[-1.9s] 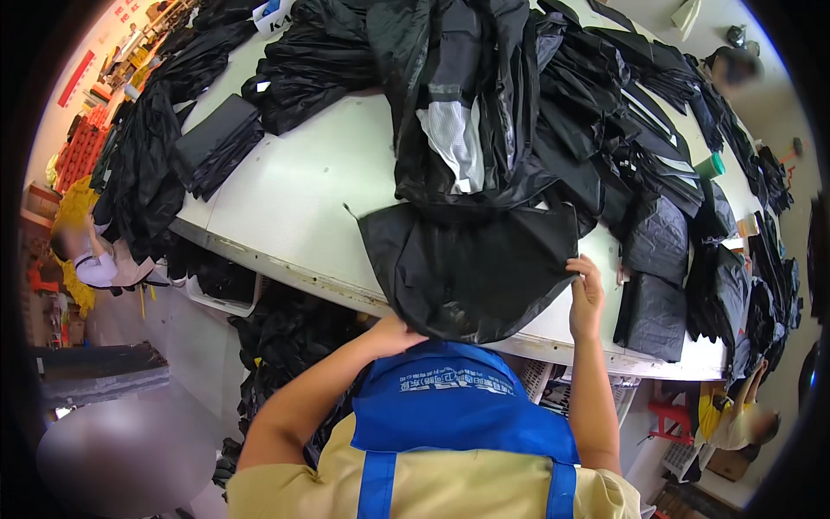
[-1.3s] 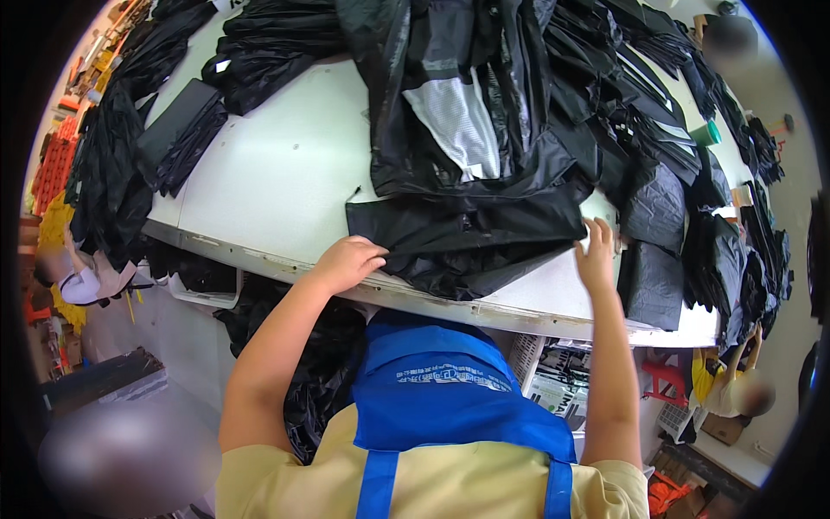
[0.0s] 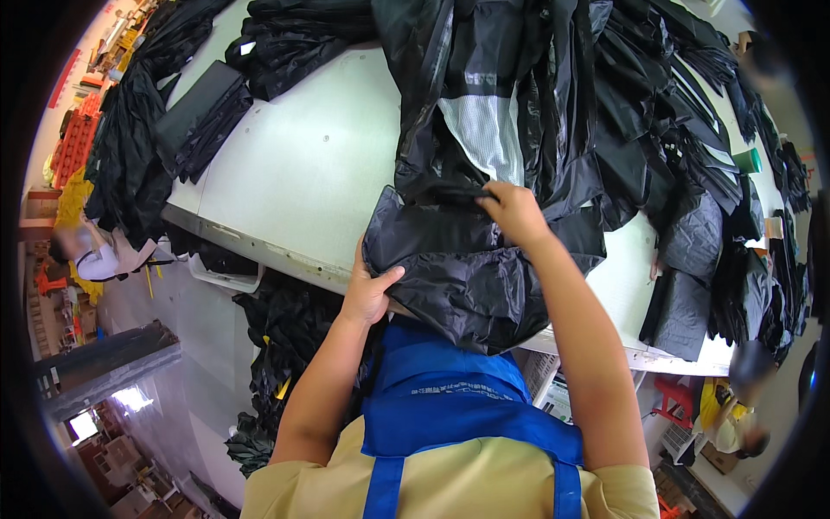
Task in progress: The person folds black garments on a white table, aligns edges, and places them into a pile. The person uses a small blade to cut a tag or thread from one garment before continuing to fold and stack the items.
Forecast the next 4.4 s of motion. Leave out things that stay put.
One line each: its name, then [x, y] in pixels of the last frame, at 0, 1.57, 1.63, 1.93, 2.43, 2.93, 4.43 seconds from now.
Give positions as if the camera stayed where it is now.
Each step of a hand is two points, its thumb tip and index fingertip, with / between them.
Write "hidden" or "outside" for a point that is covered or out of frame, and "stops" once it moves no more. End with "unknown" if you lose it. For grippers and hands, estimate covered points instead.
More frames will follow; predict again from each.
black rain jacket: [482, 143] [492, 131] [492, 128] [481, 90] [486, 67] [484, 83] [483, 93]
left hand: [404, 271]/[382, 226] [494, 300]/[501, 259] [495, 300]/[502, 259] [489, 306]/[493, 290] [491, 284]/[482, 282] [490, 285]/[484, 279] [455, 268]/[452, 255]
right hand: [481, 200]/[487, 197] [542, 313]/[531, 278] [534, 330]/[511, 305] [503, 292]/[512, 269] [501, 297]/[501, 278] [500, 304]/[501, 285] [502, 288]/[503, 260]

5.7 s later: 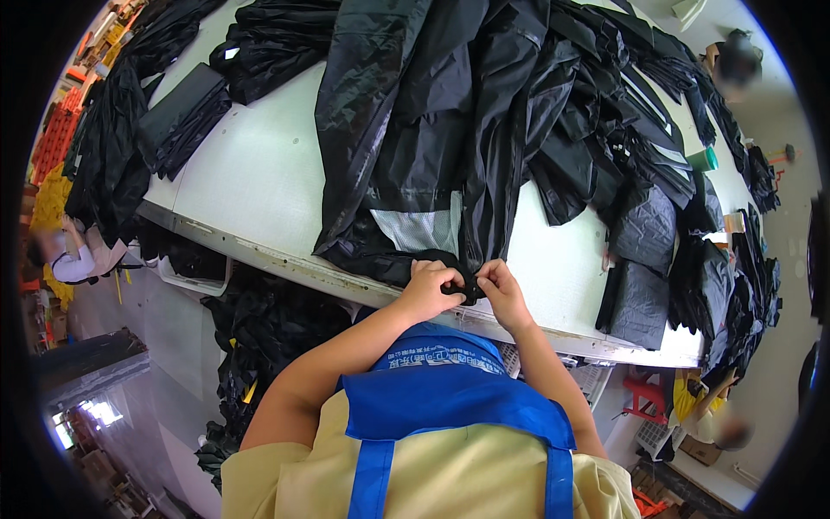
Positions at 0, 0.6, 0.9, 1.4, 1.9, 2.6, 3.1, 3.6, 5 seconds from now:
black rain jacket: [428, 149] [423, 147] [425, 145] [428, 140] [453, 152] [460, 163] [429, 183] [392, 167] [405, 169]
left hand: [460, 301]/[457, 289] [471, 291]/[461, 290] [453, 284]/[444, 284] [417, 276]/[412, 274] [492, 345]/[506, 332] [351, 189]/[324, 159] [335, 213]/[326, 208] [307, 233]/[328, 197] [366, 201]/[339, 170]
right hand: [478, 281]/[480, 276] [482, 301]/[486, 292] [486, 300]/[489, 294] [482, 303]/[491, 300] [442, 205]/[468, 169] [606, 233]/[607, 227] [613, 247]/[614, 248] [575, 182]/[586, 166] [459, 173]/[449, 157]

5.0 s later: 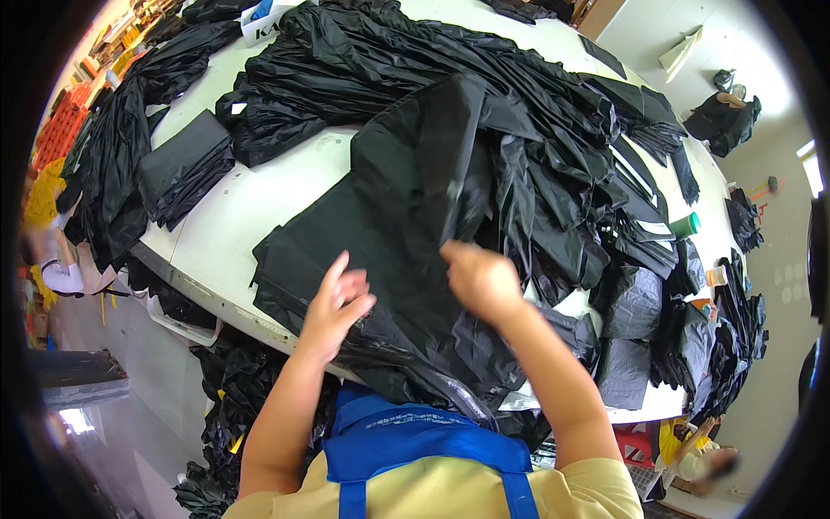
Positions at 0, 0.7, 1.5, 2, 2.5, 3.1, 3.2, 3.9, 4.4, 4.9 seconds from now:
black rain jacket: [409, 266] [359, 268] [392, 293] [358, 325] [328, 345] [314, 342] [323, 338] [316, 335] [313, 337] [321, 336]
small thread snips: hidden hidden hidden hidden hidden [376, 373] [381, 380] [374, 367] [353, 377] [382, 343]
left hand: [371, 299]/[344, 259] [324, 301]/[333, 271] [366, 350]/[344, 280] [270, 344]/[291, 316] [282, 389]/[302, 356] [331, 400]/[313, 360] [332, 392]/[311, 354] [337, 401]/[311, 353] [333, 392]/[303, 347] [332, 390]/[299, 346]
right hand: [458, 270]/[449, 254] [444, 270]/[443, 265] [370, 385]/[349, 350] [567, 371]/[561, 356] [469, 385]/[458, 374] [348, 378]/[348, 374] [352, 386]/[352, 383] [376, 383]/[374, 354] [359, 395]/[354, 367] [382, 354]/[383, 340]

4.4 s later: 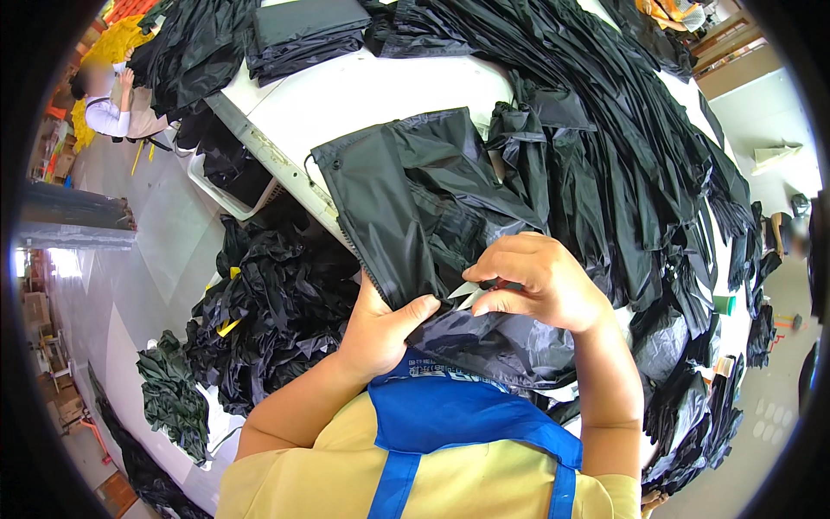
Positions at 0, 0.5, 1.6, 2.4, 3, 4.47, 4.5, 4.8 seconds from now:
black rain jacket: [434, 234] [445, 235] [446, 229] [456, 246] [445, 223] [577, 286] [578, 288] [594, 281]
small thread snips: [477, 289] [521, 265] [486, 301] hidden hidden [630, 334] stops
left hand: [433, 301]/[412, 241] [434, 298]/[408, 239] [452, 301]/[425, 236] [354, 250]/[359, 218] [438, 265]/[443, 243] [414, 213]/[418, 208] [416, 215]/[420, 208] [487, 240]/[501, 238]
right hand: [477, 311]/[482, 279] [516, 276]/[516, 263] [493, 316]/[502, 292] [638, 294]/[644, 296] [482, 253]/[477, 232] [505, 262]/[514, 243] [505, 266]/[515, 249] [520, 272]/[532, 254]

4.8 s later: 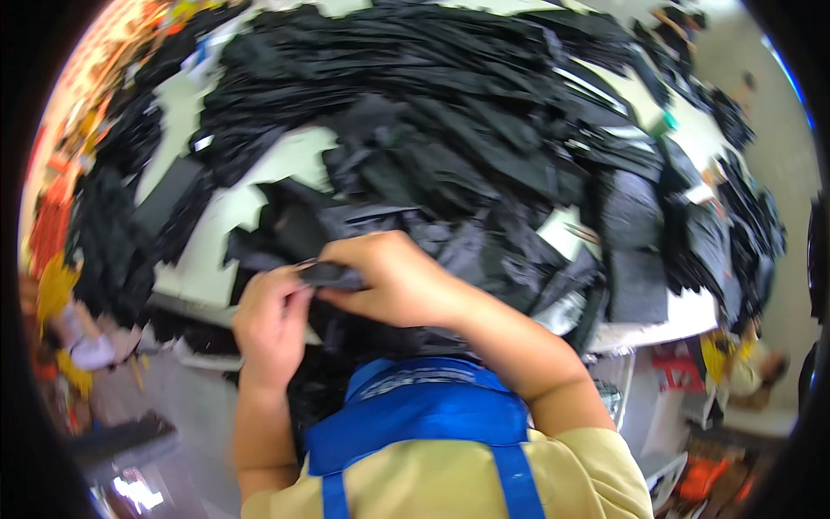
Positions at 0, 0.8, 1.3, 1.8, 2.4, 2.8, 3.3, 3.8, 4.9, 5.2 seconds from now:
black rain jacket: [415, 247] [335, 280] [343, 269] [438, 278] [417, 289] [388, 284] [305, 256] [323, 243] [403, 277] [407, 278]
left hand: [301, 289]/[299, 283] [327, 308]/[318, 303] [342, 318]/[336, 307] [315, 297]/[295, 268] [303, 289]/[295, 278] [295, 289]/[289, 278] [205, 175]/[197, 169] [84, 148]/[91, 144] [466, 328]/[466, 323] [481, 340]/[485, 329]
right hand: [332, 293]/[329, 276] [347, 296]/[341, 277] [359, 307]/[349, 290] [318, 286]/[292, 261] [346, 334]/[353, 323] [322, 320]/[334, 315] [366, 286]/[387, 292] [573, 325]/[578, 334] [502, 372]/[505, 347] [509, 363]/[506, 350]

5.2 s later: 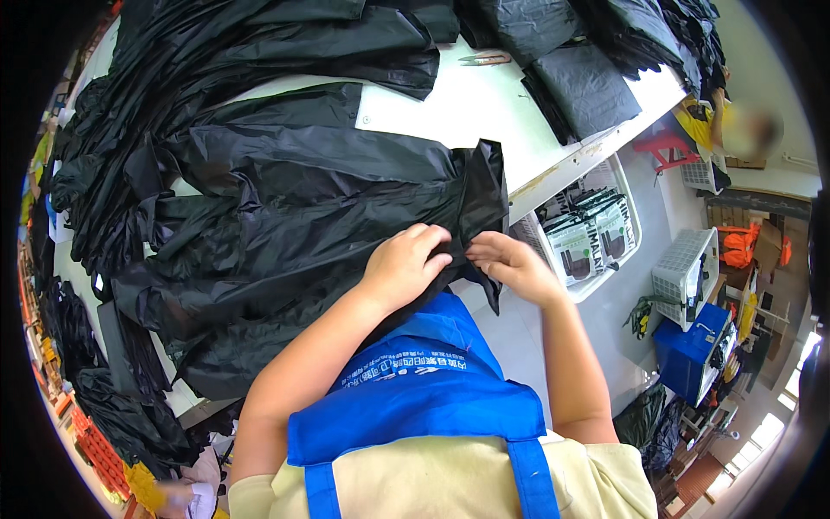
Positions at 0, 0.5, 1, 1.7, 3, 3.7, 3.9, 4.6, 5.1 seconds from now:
black rain jacket: [318, 247] [331, 229] [346, 226] [354, 223] [344, 237] [317, 247] [314, 247] [310, 252] [309, 243]
small thread snips: [485, 58] [473, 62] [537, 187] [486, 264] [494, 253] [485, 258] [496, 304] [597, 243] [584, 190]
left hand: [441, 254]/[438, 238] [440, 249]/[447, 228] [445, 258]/[459, 245] [443, 257]/[457, 244] [438, 167]/[459, 174] [424, 179]/[449, 183] [420, 179]/[446, 185] [397, 202]/[425, 193] [367, 233]/[377, 202]
right hand: [490, 257]/[478, 243] [487, 69]/[485, 53] [534, 203]/[528, 203] [483, 275]/[480, 263] [465, 268]/[494, 250] [453, 270]/[484, 254] [460, 302]/[489, 272] [564, 230]/[556, 226] [552, 205]/[546, 190]

